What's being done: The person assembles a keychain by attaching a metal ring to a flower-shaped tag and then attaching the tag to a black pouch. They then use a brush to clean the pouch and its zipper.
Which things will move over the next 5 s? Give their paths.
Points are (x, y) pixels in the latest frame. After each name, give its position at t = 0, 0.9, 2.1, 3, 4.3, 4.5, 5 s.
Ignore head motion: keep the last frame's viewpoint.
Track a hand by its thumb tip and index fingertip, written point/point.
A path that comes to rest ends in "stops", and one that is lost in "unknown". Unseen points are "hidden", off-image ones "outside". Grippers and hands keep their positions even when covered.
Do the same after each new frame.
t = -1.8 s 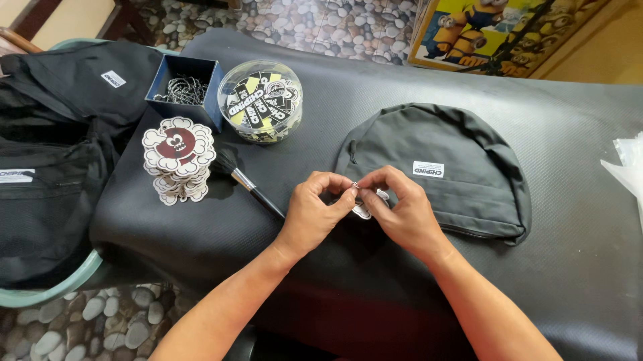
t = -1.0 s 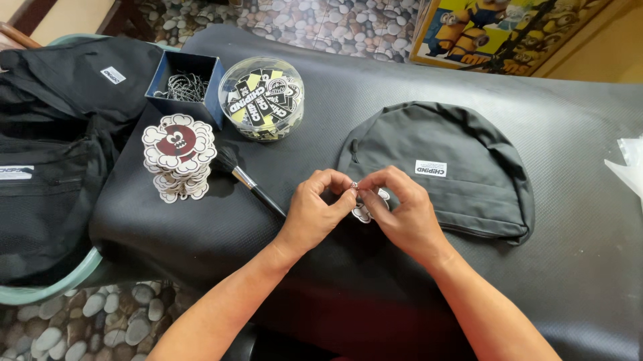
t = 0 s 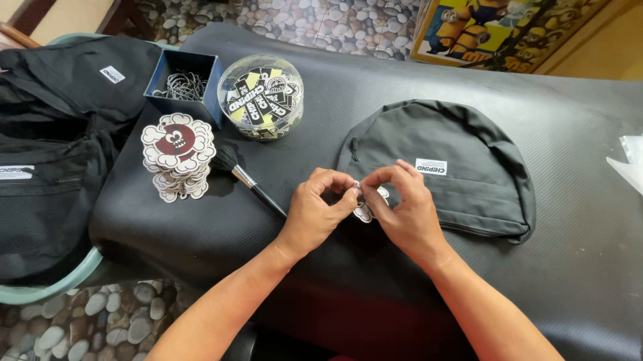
right hand: (362, 189)/(367, 186) (361, 186)/(362, 182) (364, 180)/(365, 181) (361, 191)/(361, 179) (363, 189)/(358, 163) (364, 190)/(359, 185) (376, 204)/(371, 200)

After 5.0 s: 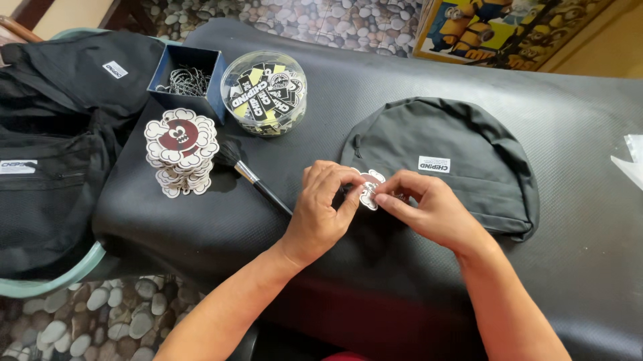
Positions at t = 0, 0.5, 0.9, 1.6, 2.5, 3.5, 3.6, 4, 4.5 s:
right hand: (379, 201)/(374, 197) (389, 190)/(377, 190) (373, 190)/(368, 178) (370, 189)/(363, 181) (368, 190)/(361, 183) (364, 185)/(379, 181) (363, 184)/(374, 183) (365, 188)/(364, 181) (370, 180)/(370, 178)

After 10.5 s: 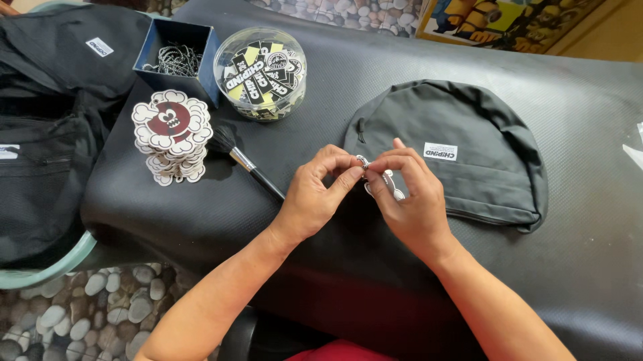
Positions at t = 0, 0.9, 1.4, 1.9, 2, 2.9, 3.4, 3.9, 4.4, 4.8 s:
flower-shaped cartoon tag with metal chain: (382, 179) (381, 181) (378, 182) (372, 182) (372, 182) (372, 185) (371, 190) stops
left hand: (363, 169)/(365, 166) (372, 180)/(370, 169) (368, 180)/(367, 172) (371, 180)/(369, 172) (372, 179)/(370, 173) (376, 181)/(371, 175) (376, 180)/(375, 171) (379, 180)/(377, 170) (379, 178)/(375, 174) (377, 179)/(376, 176)
right hand: (369, 170)/(374, 168) (379, 170)/(382, 168) (378, 174)/(380, 171) (376, 175)/(379, 173) (377, 176)/(379, 174) (381, 179)/(382, 176) (382, 178)/(383, 177) (385, 173)/(385, 174) (386, 173)/(386, 174) (388, 168)/(390, 171)

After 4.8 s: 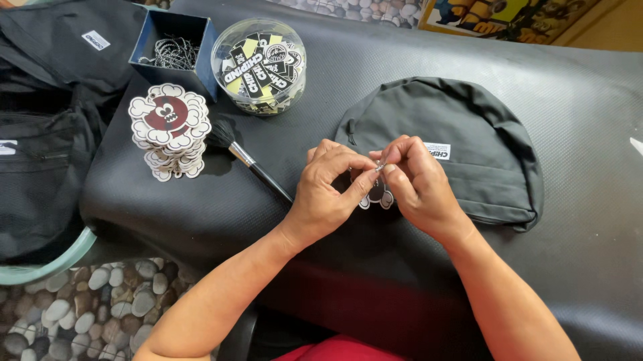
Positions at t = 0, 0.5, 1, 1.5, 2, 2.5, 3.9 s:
left hand: (378, 174)/(377, 171) (368, 168)/(365, 160) (370, 160)/(370, 155) (369, 159)/(369, 160) (373, 169)/(373, 163) (371, 167)/(367, 166) (366, 165)/(365, 167)
right hand: (389, 162)/(391, 165) (357, 185)/(371, 179) (367, 172)/(371, 175) (365, 172)/(368, 178) (374, 170)/(375, 177) (368, 178)/(371, 164) (374, 176)/(386, 162)

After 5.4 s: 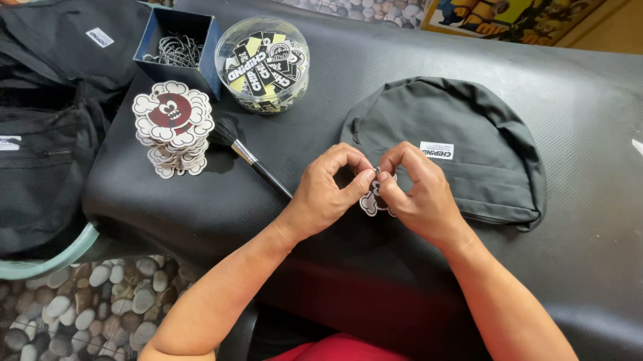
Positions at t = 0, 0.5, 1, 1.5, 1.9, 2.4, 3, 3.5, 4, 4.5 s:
flower-shaped cartoon tag with metal chain: (379, 193) (380, 190) (378, 184) (381, 182) (405, 157) (402, 148) (383, 155) (379, 158) (385, 162) (397, 177)
black zippered pouch: (444, 153) (444, 153) (444, 153) (444, 153) (451, 154) stops
left hand: (375, 173)/(370, 174) (371, 168)/(371, 169) (368, 162)/(368, 164) (366, 162)/(365, 161) (380, 182)/(369, 151) (387, 181)/(377, 152) (335, 175)/(334, 159) (388, 185)/(378, 155) (382, 191)/(384, 163) (390, 205)/(394, 165)
right hand: (382, 172)/(384, 175) (386, 173)/(382, 165) (372, 176)/(381, 178) (391, 171)/(388, 142) (411, 140)/(416, 120) (417, 131)/(413, 119) (311, 182)/(304, 159) (274, 171)/(265, 155) (271, 181)/(262, 166) (270, 196)/(255, 183)

